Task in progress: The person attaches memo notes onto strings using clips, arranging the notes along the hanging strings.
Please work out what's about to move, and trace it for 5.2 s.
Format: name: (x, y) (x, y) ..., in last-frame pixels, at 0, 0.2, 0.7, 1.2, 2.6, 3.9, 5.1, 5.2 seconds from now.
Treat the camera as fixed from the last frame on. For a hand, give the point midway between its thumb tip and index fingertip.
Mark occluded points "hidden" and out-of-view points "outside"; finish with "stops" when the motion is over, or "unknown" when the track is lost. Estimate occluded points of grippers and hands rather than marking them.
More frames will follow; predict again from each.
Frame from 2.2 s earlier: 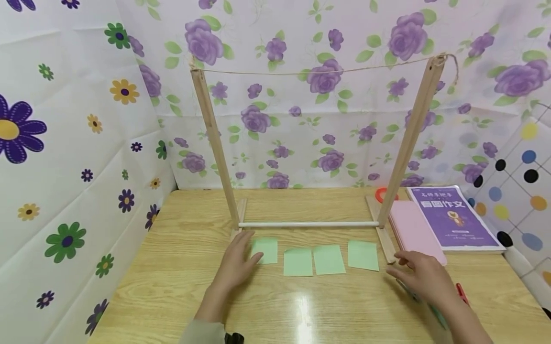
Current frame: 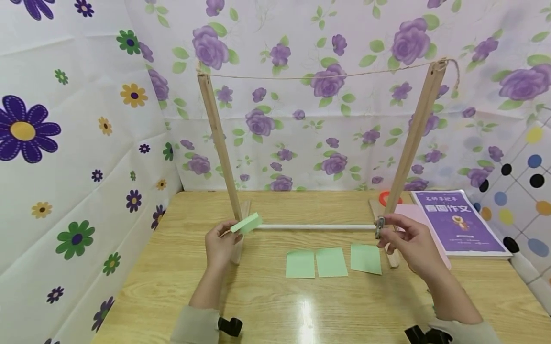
green memo note: (246, 224) (247, 220) (246, 203) (246, 194) (229, 135) (225, 109) stops
silver metal clip: (379, 226) (370, 217) (348, 182) (343, 157) (284, 69) (221, 70) (224, 81) (225, 81)
left hand: (237, 225) (238, 221) (233, 202) (232, 194) (213, 144) (209, 119) stops
right hand: (373, 223) (364, 213) (344, 182) (338, 155) (284, 57) (211, 52) (213, 61) (216, 59)

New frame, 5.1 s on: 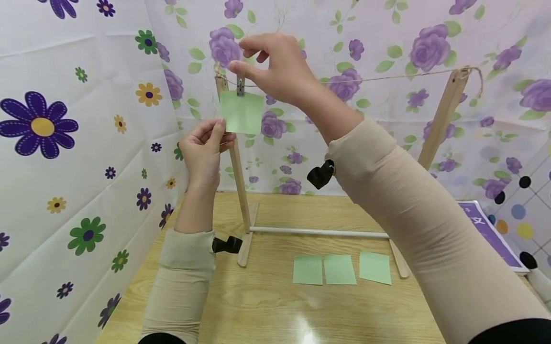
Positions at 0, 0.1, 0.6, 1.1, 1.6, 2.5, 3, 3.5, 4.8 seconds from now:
left hand: (223, 121) (223, 122) (226, 126) (230, 138) (234, 168) (254, 225) (266, 239) (279, 249) (298, 263)
right hand: (232, 62) (235, 60) (260, 59) (307, 100) (338, 162) (381, 215) (398, 235) (410, 258) (436, 305)

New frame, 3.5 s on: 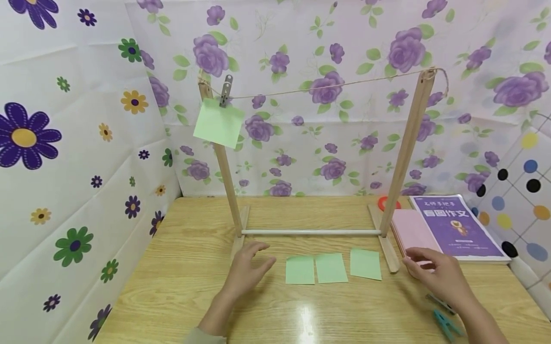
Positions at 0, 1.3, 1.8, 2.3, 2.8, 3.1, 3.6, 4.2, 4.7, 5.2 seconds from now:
green memo note: (300, 270) (299, 272) (300, 272) (297, 275) (290, 257) (292, 244) (288, 214) (280, 191) (280, 176) (282, 161)
silver metal clip: (441, 303) (441, 302) (435, 299) (426, 277) (419, 258) (406, 250) (383, 217) (360, 182) (349, 159) (331, 129)
left hand: (270, 250) (289, 263) (289, 266) (284, 276) (283, 256) (282, 246) (277, 222) (267, 200) (267, 187) (267, 173)
right hand: (397, 253) (424, 298) (416, 297) (413, 272) (409, 252) (394, 247) (379, 214) (358, 181) (347, 158) (331, 128)

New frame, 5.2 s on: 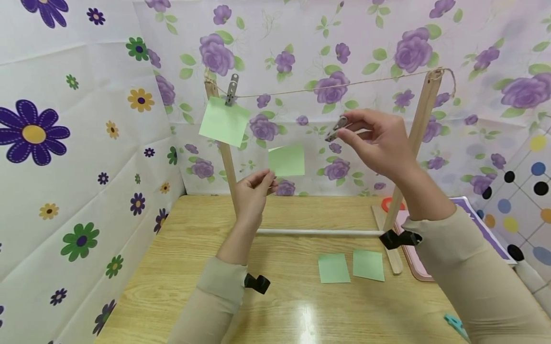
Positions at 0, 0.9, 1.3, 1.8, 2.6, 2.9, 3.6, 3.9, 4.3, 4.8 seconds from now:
green memo note: (287, 161) (287, 134) (286, 126) (286, 119) (285, 118) (286, 118) (288, 123) (290, 124) (291, 116) (291, 116)
silver metal clip: (337, 129) (301, 87) (292, 83) (287, 90) (283, 91) (284, 91) (285, 97) stops
left hand: (271, 172) (271, 150) (269, 143) (269, 138) (267, 136) (268, 136) (270, 139) (272, 141) (272, 145) (269, 154)
right hand: (336, 128) (296, 76) (284, 72) (279, 78) (277, 85) (278, 84) (279, 81) (297, 66) (311, 102) (326, 134)

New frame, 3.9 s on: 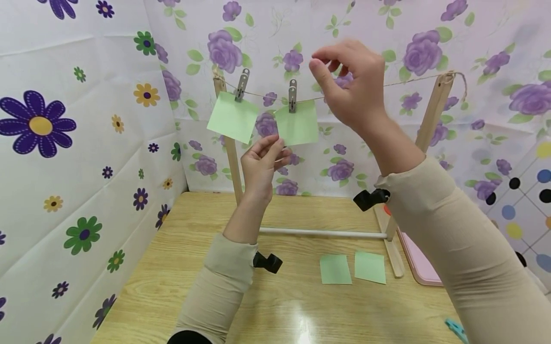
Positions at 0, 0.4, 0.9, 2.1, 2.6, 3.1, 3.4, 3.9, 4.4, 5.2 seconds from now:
teal plastic clothespin: (457, 330) (457, 330) (457, 330) (457, 330) (457, 330) (457, 330) (457, 330) (463, 333) (459, 326) (427, 319)
left hand: (279, 140) (278, 144) (275, 153) (294, 230) (305, 242) (317, 250) (323, 257) (320, 266) stops
right hand: (308, 65) (321, 101) (335, 135) (385, 234) (409, 252) (417, 274) (424, 297) (429, 310) (439, 321) (428, 316)

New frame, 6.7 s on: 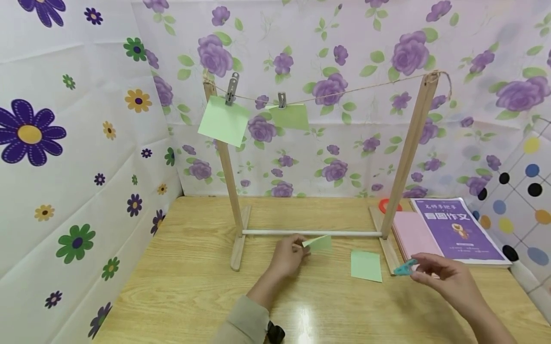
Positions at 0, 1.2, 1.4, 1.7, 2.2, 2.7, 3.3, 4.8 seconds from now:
green memo note: (319, 244) (323, 183) (327, 175) (331, 162) (337, 140) (341, 129) (340, 122) (343, 124)
teal plastic clothespin: (406, 268) (399, 183) (395, 169) (390, 148) (374, 113) (352, 82) (344, 88) (343, 95)
left hand: (304, 244) (306, 193) (309, 186) (313, 174) (317, 156) (319, 146) (320, 140) (322, 140)
right hand: (405, 262) (397, 180) (393, 166) (388, 143) (372, 103) (347, 67) (335, 73) (346, 61)

